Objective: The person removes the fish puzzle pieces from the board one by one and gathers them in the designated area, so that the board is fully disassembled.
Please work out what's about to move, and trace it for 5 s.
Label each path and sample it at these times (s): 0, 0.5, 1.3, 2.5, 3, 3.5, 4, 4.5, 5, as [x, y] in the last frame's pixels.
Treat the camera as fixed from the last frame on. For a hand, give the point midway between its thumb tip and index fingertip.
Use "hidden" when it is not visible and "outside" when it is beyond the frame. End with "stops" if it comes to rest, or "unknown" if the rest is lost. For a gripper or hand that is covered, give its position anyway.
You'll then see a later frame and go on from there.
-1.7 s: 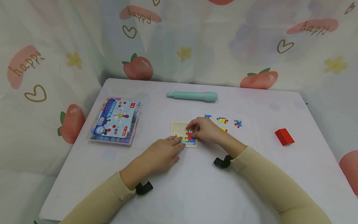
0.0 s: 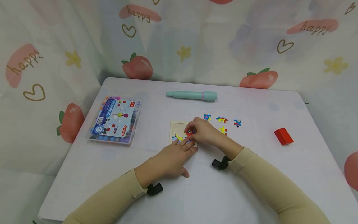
red puzzle piece with white spot: [190, 133] [190, 134] [190, 135] [233, 133] [238, 134] stops
right hand: [194, 136] [195, 134] [196, 133] [238, 132] [242, 133] [243, 131] [243, 131] [240, 129] [225, 129]

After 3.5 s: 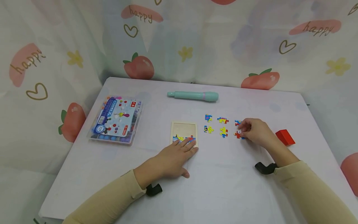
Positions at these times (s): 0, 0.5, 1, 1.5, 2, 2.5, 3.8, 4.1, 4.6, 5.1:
left hand: [200, 161] [199, 160] [199, 160] [190, 150] [180, 138] stops
right hand: [244, 132] [244, 132] [241, 130] [226, 129] [194, 135] [184, 138] [182, 141] stops

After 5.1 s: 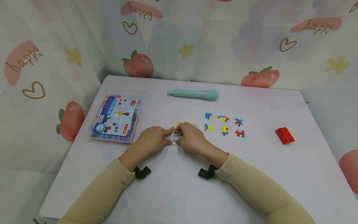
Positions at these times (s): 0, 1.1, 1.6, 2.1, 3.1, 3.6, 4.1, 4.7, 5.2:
light blue corner puzzle piece: [177, 137] [177, 136] [177, 138] [181, 138] [208, 140] stops
right hand: [181, 139] [182, 138] [184, 138] [187, 136] [213, 139] [213, 139] [213, 138] [199, 135] [189, 139]

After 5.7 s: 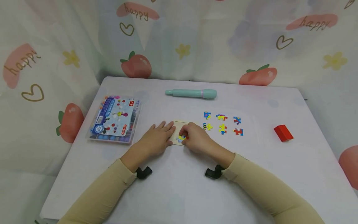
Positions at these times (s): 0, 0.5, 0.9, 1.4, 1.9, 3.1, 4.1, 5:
yellow and blue edge puzzle piece: [181, 138] [180, 138] [181, 139] [181, 139] [193, 141] [222, 142] [225, 142] [225, 142]
right hand: [187, 140] [187, 139] [188, 139] [189, 139] [202, 139] [229, 140] [229, 133] [196, 138]

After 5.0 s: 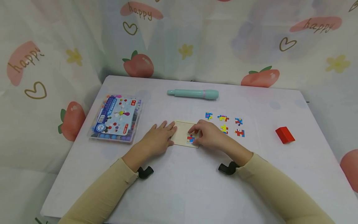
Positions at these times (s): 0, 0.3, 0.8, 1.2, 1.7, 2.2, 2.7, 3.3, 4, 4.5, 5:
red and blue corner puzzle piece: [191, 139] [191, 140] [191, 139] [191, 139] [191, 139] [191, 138] [192, 139] [197, 139] [231, 142] [242, 144] [243, 145]
right hand: [197, 138] [196, 141] [196, 141] [195, 140] [195, 141] [195, 141] [196, 140] [203, 138] [236, 139] [245, 142] [247, 144]

